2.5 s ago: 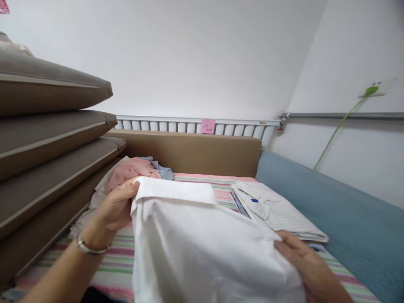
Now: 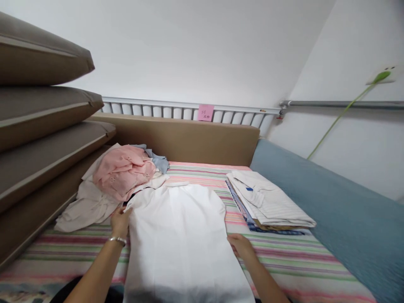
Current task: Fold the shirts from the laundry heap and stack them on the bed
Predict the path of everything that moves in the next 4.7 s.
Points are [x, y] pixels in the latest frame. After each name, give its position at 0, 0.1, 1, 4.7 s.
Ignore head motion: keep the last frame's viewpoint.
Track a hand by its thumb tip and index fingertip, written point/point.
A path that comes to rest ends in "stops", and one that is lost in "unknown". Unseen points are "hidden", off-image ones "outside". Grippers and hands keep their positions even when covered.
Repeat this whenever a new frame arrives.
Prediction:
white collared shirt: [181, 244] [181, 244] [182, 240] [176, 232]
left hand: [133, 208]/[130, 209] [129, 210]/[127, 210] [148, 232]/[148, 221] unknown

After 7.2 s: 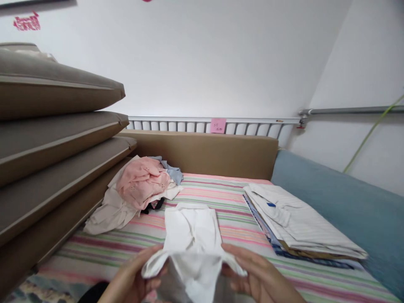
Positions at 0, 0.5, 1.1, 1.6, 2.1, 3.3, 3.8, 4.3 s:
white collared shirt: [193, 248] [190, 235] [195, 240] [193, 239] [192, 235] [192, 232] [175, 254] [182, 250]
left hand: [160, 238]/[164, 237] [174, 211]/[170, 206] [171, 212]/[171, 218] [171, 215]/[168, 212] [190, 253]/[190, 233] [161, 272]/[164, 257] [159, 252]/[160, 243] unknown
right hand: [228, 239]/[218, 233] [205, 214]/[207, 208] [214, 212]/[214, 217] [213, 218]/[215, 213] [198, 242]/[199, 230] [189, 254]/[181, 247] [166, 236]/[158, 235] [202, 216]/[196, 211]

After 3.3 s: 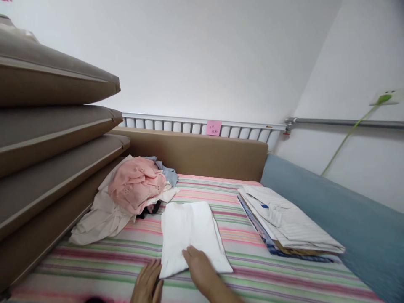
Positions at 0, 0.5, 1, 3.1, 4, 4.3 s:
white collared shirt: [191, 237] [177, 262] [189, 260] [208, 271] [208, 269] [210, 265]
left hand: [160, 282]/[163, 265] [159, 261]/[158, 250] unknown
right hand: [190, 260]/[181, 253] [169, 245]/[160, 244] [210, 222]/[202, 217] [253, 258]/[252, 260] [217, 227]/[218, 232] [215, 221]/[215, 223]

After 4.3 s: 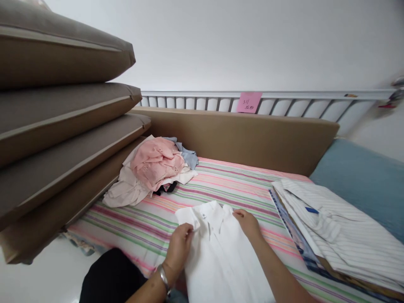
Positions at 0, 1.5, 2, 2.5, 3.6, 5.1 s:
white collared shirt: [221, 254] [218, 249] [210, 254] [203, 260] [200, 252] [205, 235]
left hand: [193, 232]/[195, 234] [180, 231]/[173, 226] [187, 274]/[186, 266] [176, 221]/[173, 221] [177, 206]/[177, 215] unknown

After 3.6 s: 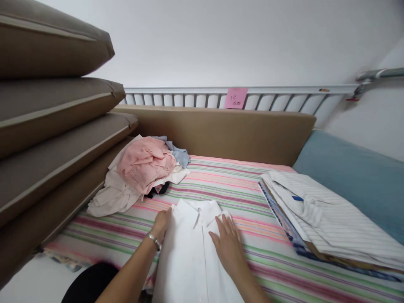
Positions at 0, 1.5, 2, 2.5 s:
white collared shirt: [197, 252] [203, 239] [366, 279] [332, 206]
right hand: [213, 232]/[217, 218] [236, 281]/[228, 260] outside/[398, 253] [381, 213]/[376, 210]

